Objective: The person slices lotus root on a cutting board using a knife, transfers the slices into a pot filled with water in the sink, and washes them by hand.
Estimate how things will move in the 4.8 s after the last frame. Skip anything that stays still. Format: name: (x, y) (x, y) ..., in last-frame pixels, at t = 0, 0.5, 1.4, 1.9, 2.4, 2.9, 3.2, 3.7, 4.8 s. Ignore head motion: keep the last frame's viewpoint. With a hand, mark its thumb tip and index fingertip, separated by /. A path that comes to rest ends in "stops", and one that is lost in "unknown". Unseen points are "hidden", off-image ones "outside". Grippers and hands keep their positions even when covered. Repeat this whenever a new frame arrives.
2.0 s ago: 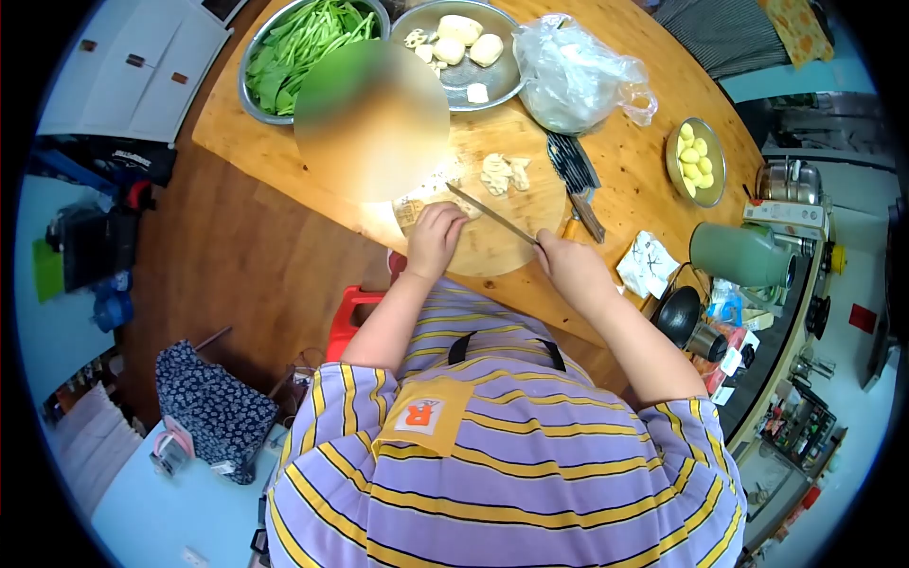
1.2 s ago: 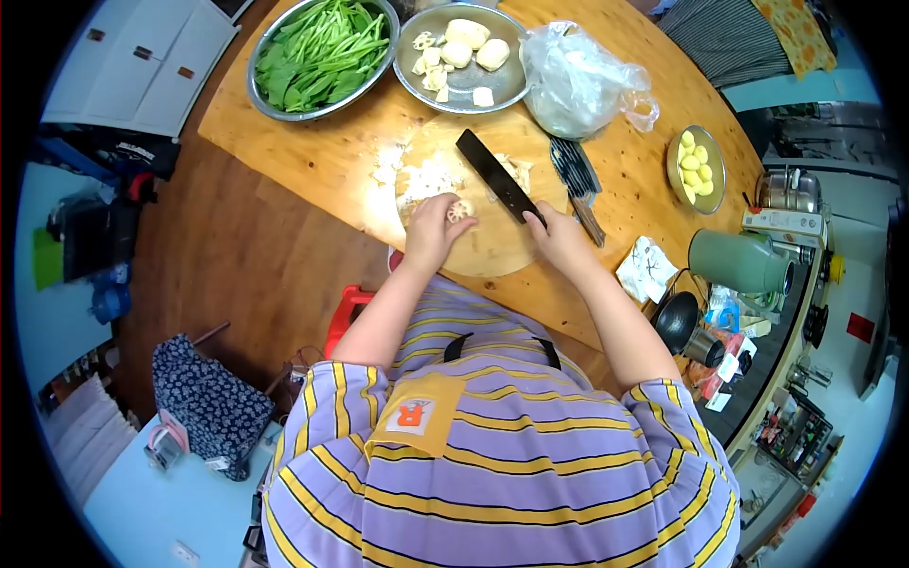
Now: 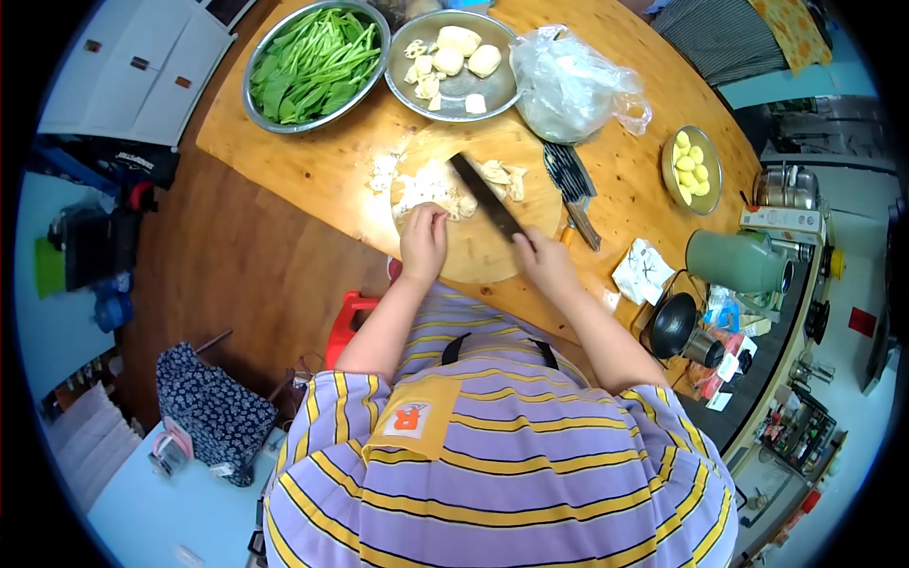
black-bladed cleaver: (491, 200) (518, 223) (537, 130) (550, 187) (538, 192) (532, 178) (510, 172) (528, 193) (539, 187)
small peeled lotus root piece: (447, 61) (447, 61) (449, 54) (499, 168) (496, 176) (494, 171) (495, 172) (474, 187) (517, 197)
bunch of lotus root slices: (503, 179) (509, 175) (449, 88) stops
left hand: (444, 216)/(440, 213) (528, 200)/(512, 162) (460, 69)/(453, 50) (490, 188)/(501, 168) (491, 189)/(493, 180) (490, 182)/(489, 176) (494, 185)/(491, 178) (471, 204)/(474, 176) (479, 196)/(472, 183)
right hand: (518, 237)/(526, 238) (522, 240)/(519, 245) (541, 176)/(546, 188) (559, 229)/(567, 237) (573, 234)/(580, 236) (564, 213)/(572, 217) (532, 208)/(539, 214) (549, 227)/(557, 235) (568, 229)/(574, 230)

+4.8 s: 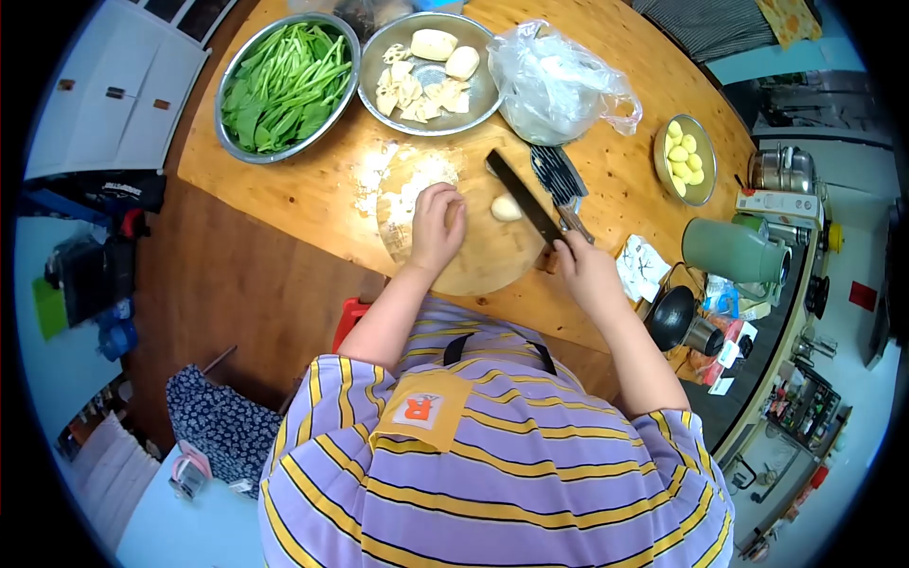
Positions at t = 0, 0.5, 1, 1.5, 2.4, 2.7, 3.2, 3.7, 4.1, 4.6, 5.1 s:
black-bladed cleaver: (527, 200) (566, 219) (517, 210) (483, 182) (489, 206) (480, 203) (481, 186) (477, 212) (462, 201) (535, 193) (527, 192)
small peeled lotus root piece: (506, 209) (511, 241) (479, 194) (470, 194) (459, 201) (459, 204) (451, 205) (453, 209) (455, 208) (476, 227) (509, 317)
left hand: (466, 210)/(458, 198) (517, 260)/(513, 232) (474, 209)/(472, 202) (472, 207)/(469, 201) (461, 216)/(455, 207) (458, 214)/(456, 211) (460, 218)/(447, 200) (445, 219)/(442, 215) (448, 221)/(440, 215) (464, 231)/(453, 201) (482, 345)/(470, 272)
right hand: (559, 243)/(565, 242) (581, 261)/(588, 264) (547, 251)/(554, 254) (510, 221)/(518, 226) (531, 236)/(543, 238) (520, 233)/(533, 234) (509, 214)/(522, 219) (512, 246)/(524, 249) (485, 236)/(494, 242) (553, 233)/(558, 237) (543, 228)/(551, 230)

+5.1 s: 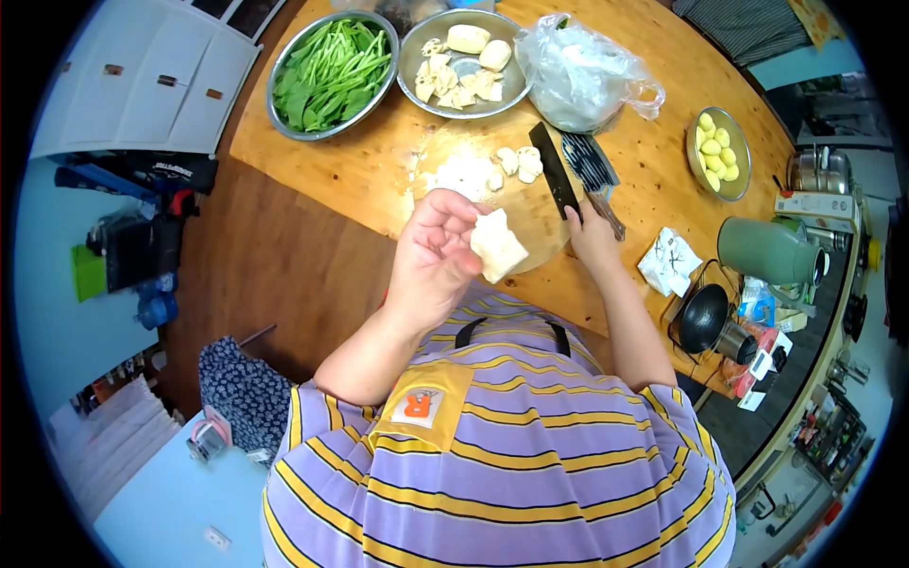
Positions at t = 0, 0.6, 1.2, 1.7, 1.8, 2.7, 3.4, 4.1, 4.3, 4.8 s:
black-bladed cleaver: (555, 175) (556, 178) (523, 189) (548, 165) (536, 163) (545, 155) (548, 182) (549, 189) (538, 181) (507, 164)
small peeled lotus root piece: (496, 246) (445, 88) hidden hidden hidden hidden hidden hidden hidden hidden
medium peeled lotus root piece: (494, 55) (494, 55) (494, 55) (494, 55) (494, 55) (506, 55) (501, 177) stops
handful of lotus root chunks: (516, 165) (516, 165) (493, 162) (452, 82) (445, 62) (465, 87) stops
left hand: (464, 263)/(466, 209) (441, 102)/(435, 93) (513, 160)/(495, 138) (425, 65)/(444, 50) (420, 46)/(437, 34) (506, 70)/(500, 44) (504, 197)/(497, 156) (502, 187)/(494, 161) (497, 189)/(493, 175) (497, 188)/(490, 175)
right hand: (569, 209)/(578, 213) (566, 210)/(572, 216) (532, 225)/(529, 239) (557, 207)/(553, 224) (546, 203)/(542, 219) (547, 191)/(557, 205) (559, 224)/(570, 232) (567, 229)/(573, 227) (568, 223)/(575, 224) (542, 195)/(548, 196)

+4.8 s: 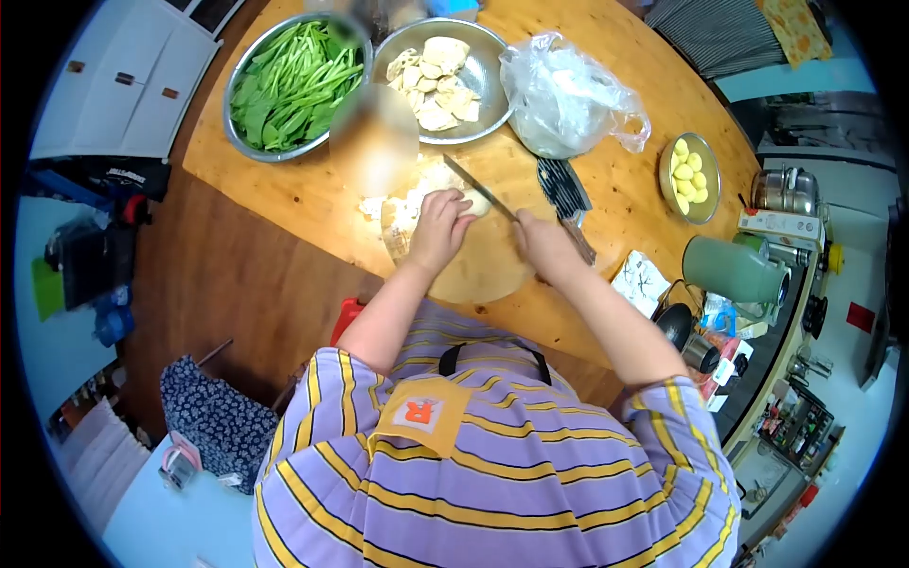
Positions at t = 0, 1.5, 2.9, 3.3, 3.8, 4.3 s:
black-bladed cleaver: (483, 192) (472, 194) (463, 190) (477, 188) (502, 206) (487, 232)
medium peeled lotus root piece: (473, 203) (469, 215) (460, 206) (461, 221) stops
left hand: (472, 218)/(466, 205) (471, 233)/(471, 221) (457, 220)/(452, 213) (463, 230)/(458, 205) (446, 215)/(435, 208) (457, 235)/(451, 227)
right hand: (518, 226)/(524, 226) (501, 227)/(511, 229) (494, 225)/(504, 229) (505, 217)/(517, 225) (532, 249)/(539, 241) (529, 270)/(535, 266)

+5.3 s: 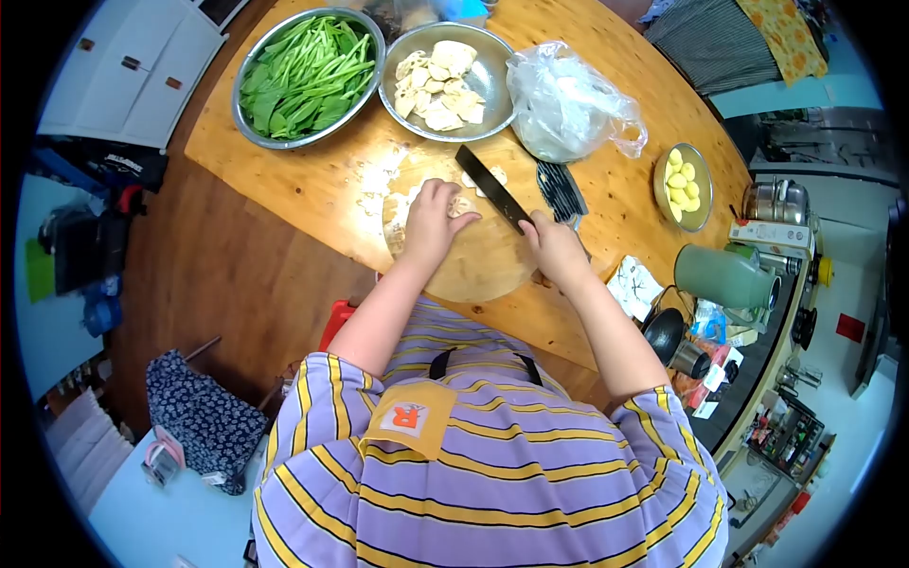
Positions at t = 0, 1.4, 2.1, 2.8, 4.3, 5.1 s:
black-bladed cleaver: (496, 190) (475, 207) (503, 227) (524, 126) (535, 217) (508, 213)
large peeled lotus root piece: (453, 55) (453, 55) (453, 55) (453, 55) (516, 203) (465, 206)
pile of cut lotus root: (489, 179) (489, 179) (494, 202) (418, 85) stops
left hand: (471, 212)/(456, 195) (456, 222)/(452, 219) (517, 209)/(510, 186) (447, 60)/(460, 39) (528, 200)/(513, 176) (472, 221)/(467, 212)
right hand: (525, 223)/(535, 229) (498, 234)/(510, 237) (506, 249)/(505, 255) (531, 168)/(542, 179) (544, 261)/(551, 248) (548, 254)/(557, 252)

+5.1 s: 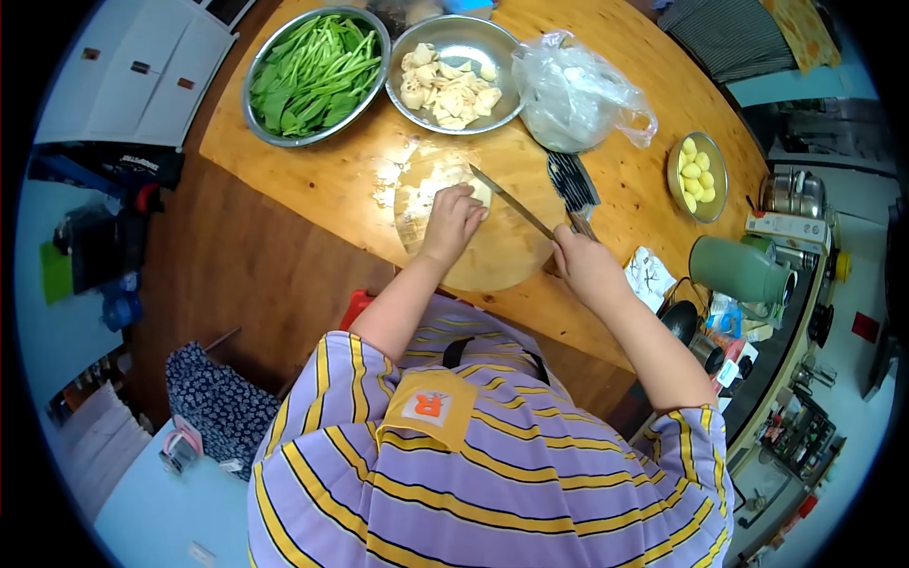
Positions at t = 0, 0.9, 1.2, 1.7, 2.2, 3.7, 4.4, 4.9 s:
black-bladed cleaver: (516, 204) (500, 190) (490, 186) (527, 190) (503, 201) (514, 199) (505, 194) (491, 183)
large peeled lotus root piece: (474, 197) (475, 194) (481, 191) (461, 196) (457, 192) (463, 186) (468, 183) (473, 179)
left hand: (482, 212)/(477, 203) (482, 211)/(478, 204) (484, 216)/(481, 207) (471, 201)/(453, 183) (456, 199)/(449, 191) (461, 188)/(449, 180) (464, 199)/(452, 187) (466, 186)/(463, 183)
right hand: (555, 245)/(565, 243) (543, 225)/(553, 225) (525, 223)/(533, 222) (550, 229)/(559, 229) (533, 246)/(543, 248) (548, 244)/(554, 242) (541, 233)/(548, 231) (526, 221)/(537, 225)

